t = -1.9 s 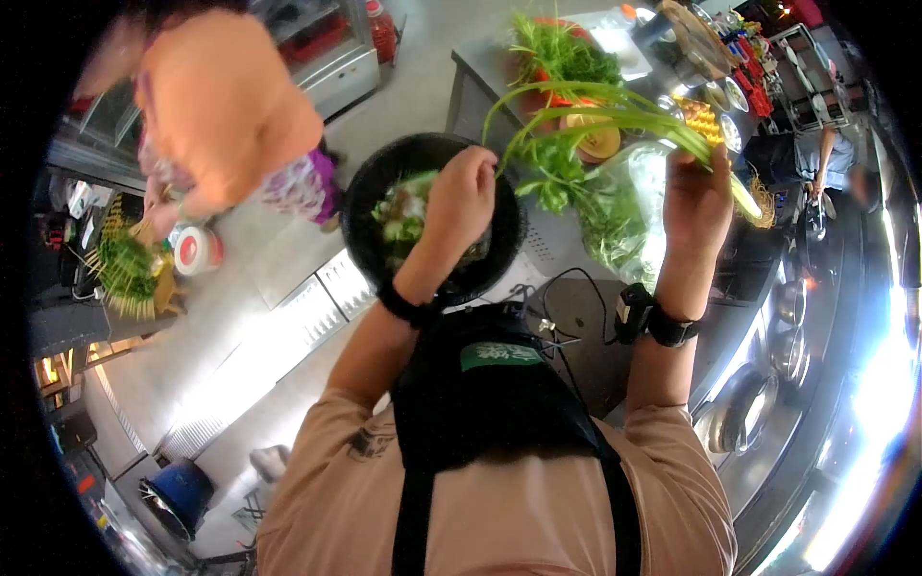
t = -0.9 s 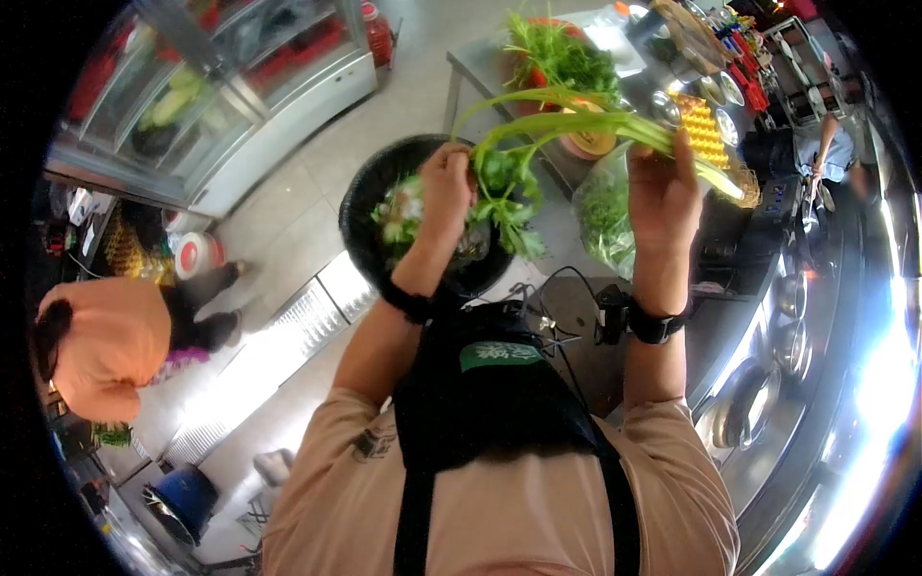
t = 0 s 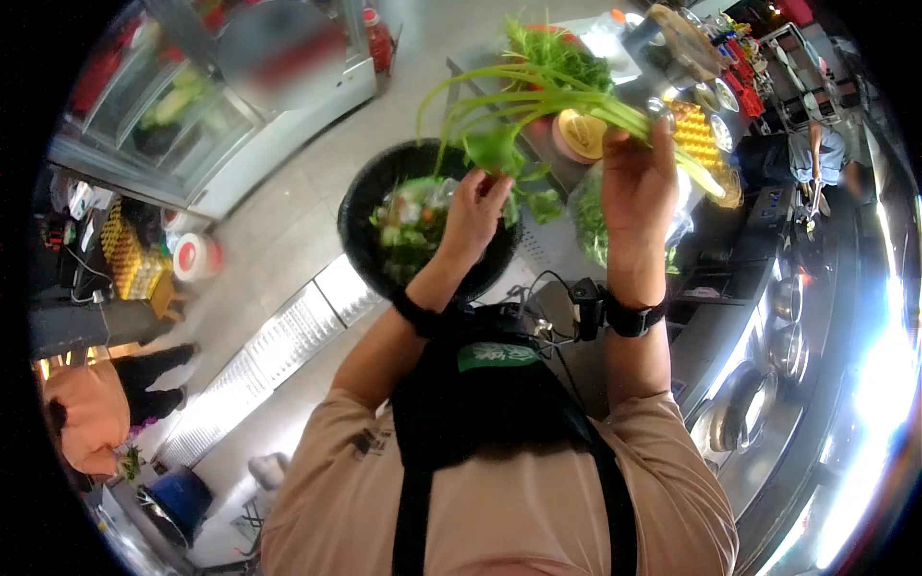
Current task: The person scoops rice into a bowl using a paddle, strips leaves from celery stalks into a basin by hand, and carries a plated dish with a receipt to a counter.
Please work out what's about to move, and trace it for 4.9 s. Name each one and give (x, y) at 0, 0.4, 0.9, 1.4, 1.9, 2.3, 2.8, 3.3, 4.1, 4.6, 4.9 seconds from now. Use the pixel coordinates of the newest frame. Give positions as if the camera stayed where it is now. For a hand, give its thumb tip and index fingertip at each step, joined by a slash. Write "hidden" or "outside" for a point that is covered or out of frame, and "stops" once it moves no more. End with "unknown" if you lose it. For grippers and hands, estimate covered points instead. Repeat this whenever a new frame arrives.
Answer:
celery bunch: (605, 109) (633, 129) (637, 130) (650, 127) (645, 117) (647, 113) (656, 118) (672, 121) (686, 124) (682, 125) (708, 131)
left hand: (506, 182)/(504, 188) (457, 195)/(459, 195) (470, 227)/(478, 224) (443, 204)/(457, 208) (486, 190)/(483, 180) (523, 201)/(515, 202) (509, 243)/(509, 239) (503, 222)/(507, 218) (502, 206)/(501, 193) (557, 192)/(545, 185) (533, 208)/(531, 210)
right hand: (669, 126)/(655, 116) (690, 149)/(684, 146) (697, 149)/(690, 145) (715, 158)/(709, 144) (713, 146)/(708, 130) (715, 148)/(700, 128) (719, 151)/(705, 132) (728, 154)/(721, 138) (741, 154)/(732, 142) (740, 159)/(729, 145) (759, 174)/(748, 156)

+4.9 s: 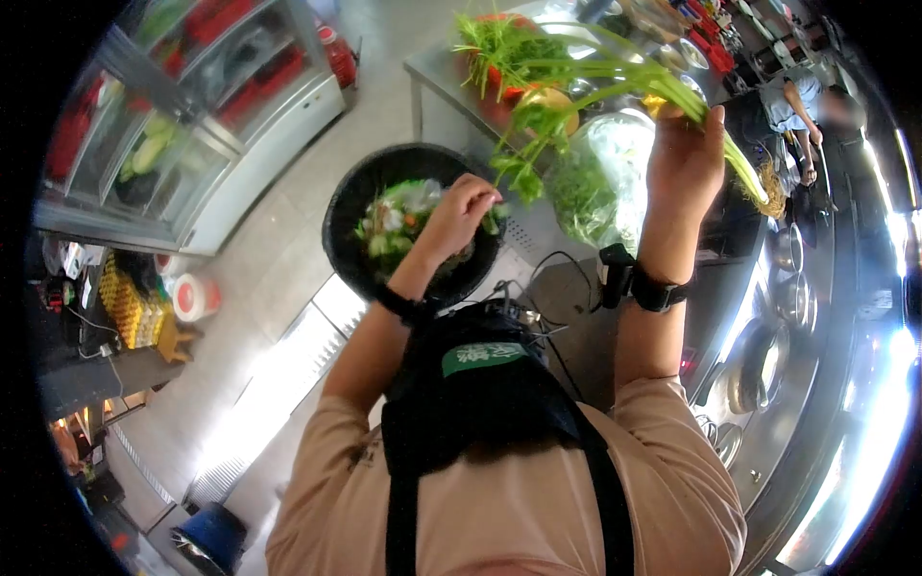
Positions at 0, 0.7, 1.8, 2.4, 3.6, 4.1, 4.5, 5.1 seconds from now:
celery bunch: (657, 82) (622, 76) (611, 68) (624, 74) (517, 169) (570, 144) (568, 144) (587, 147)
left hand: (494, 195)/(494, 198) (481, 209)/(477, 195) (524, 179)/(519, 176) (483, 174)/(494, 181) (474, 224)/(472, 235) (435, 230)/(441, 234) (496, 186)/(491, 172) (410, 149)/(405, 144)
right hand: (721, 118)/(705, 100) (687, 99)/(676, 84) (677, 88)/(661, 78) (691, 96)/(678, 80) (527, 137)/(500, 145) (552, 131)/(544, 136) (536, 146)/(529, 155) (564, 136)/(555, 148)

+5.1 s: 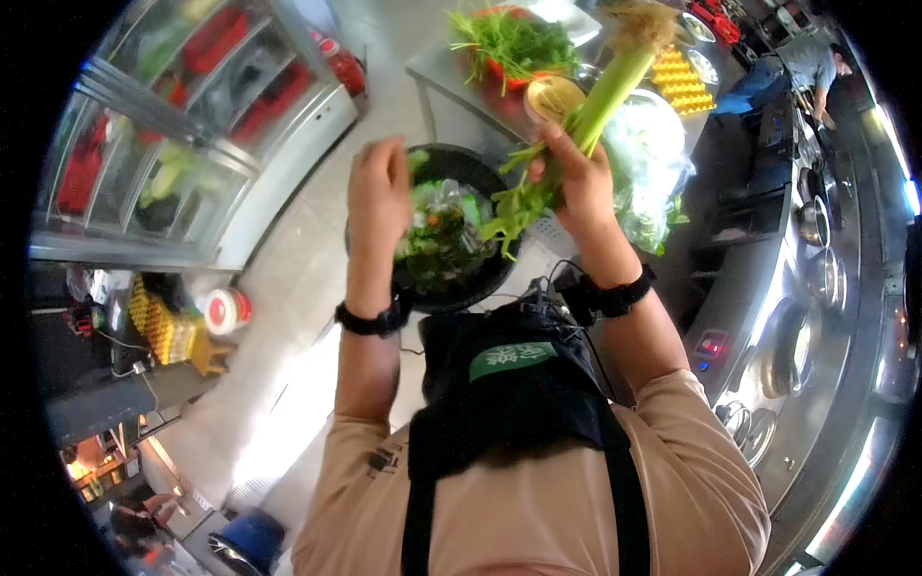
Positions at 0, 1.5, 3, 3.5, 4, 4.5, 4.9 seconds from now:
celery bunch: (579, 132) (727, 230) (600, 155) (616, 139) (646, 136) (650, 152) (650, 152)
white plate of cooked cabbage: (697, 27) (697, 27) (697, 27) (700, 29) (745, 46) (739, 119) (644, 351)
left hand: (406, 155)/(401, 150) (751, 246)/(746, 244) (642, 130)/(630, 119) (661, 115)/(646, 104) (698, 126)/(688, 120) (700, 249)/(687, 240) (616, 419)/(594, 387)
right hand: (554, 124)/(546, 137) (767, 238)/(755, 234) (717, 42)/(713, 44) (703, 40)/(700, 38) (757, 59)/(753, 59) (767, 137)/(760, 133) (671, 313)/(650, 310)

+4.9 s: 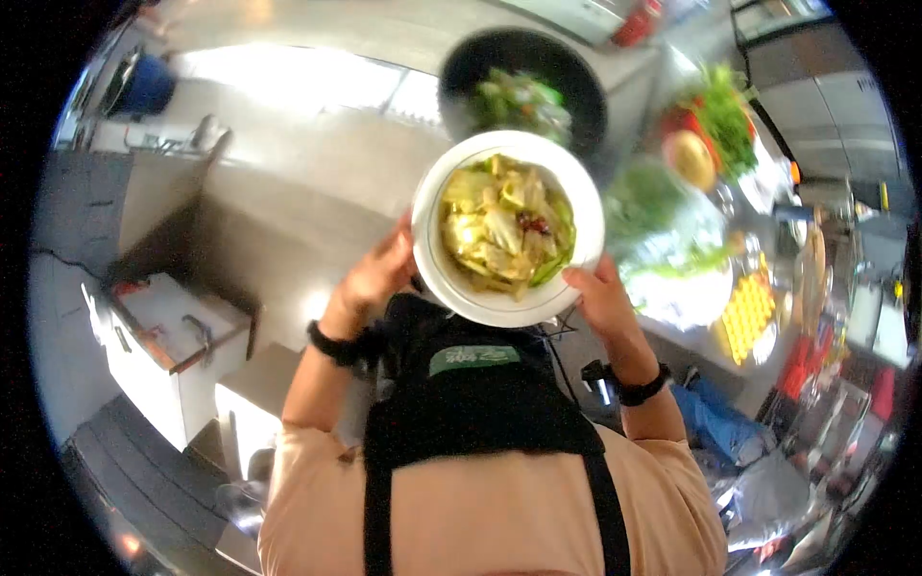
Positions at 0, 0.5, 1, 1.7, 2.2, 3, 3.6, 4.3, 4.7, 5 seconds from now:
white plate of cooked cabbage: (507, 228) (237, 30) (154, 7) hidden hidden hidden hidden hidden hidden hidden
left hand: (395, 227)/(426, 208) (198, 65)/(225, 65) (134, 42)/(148, 39) unknown
right hand: (563, 270)/(553, 245) (290, 43)/(299, 42) outside outside outside outside unknown

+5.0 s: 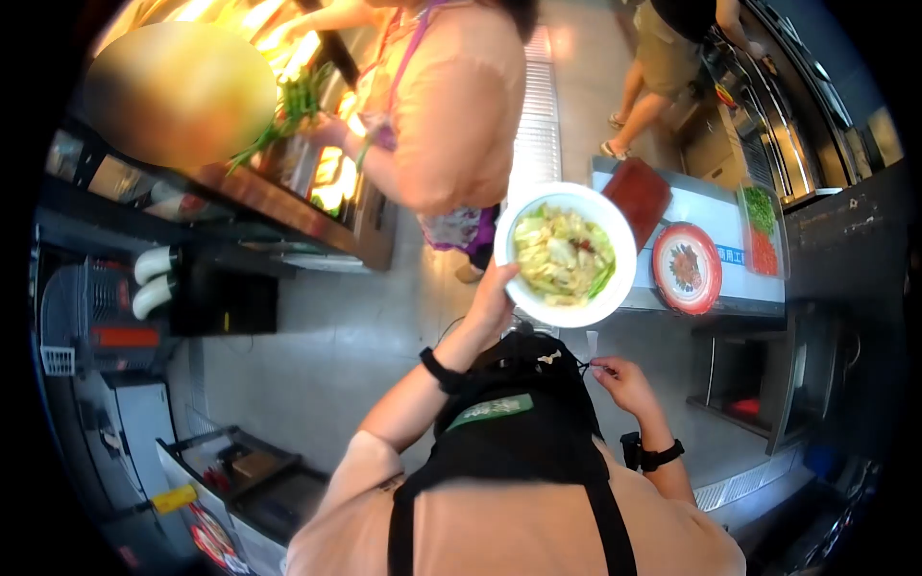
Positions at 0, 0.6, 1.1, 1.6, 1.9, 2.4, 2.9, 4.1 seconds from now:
white plate of cooked cabbage: (565, 255) (605, 97) (574, 45) outside outside outside outside outside
white paper receipt: (592, 343) (640, 336) (626, 321) (603, 110) (608, 30) outside outside outside
left hand: (514, 265)/(521, 247) (572, 105)/(579, 99) (552, 45)/(562, 45) outside outside outside outside outside
right hand: (597, 374)/(596, 364) (633, 360)/(630, 355) (611, 338)/(610, 337) (597, 121)/(597, 125) (604, 37)/(604, 39) outside outside outside

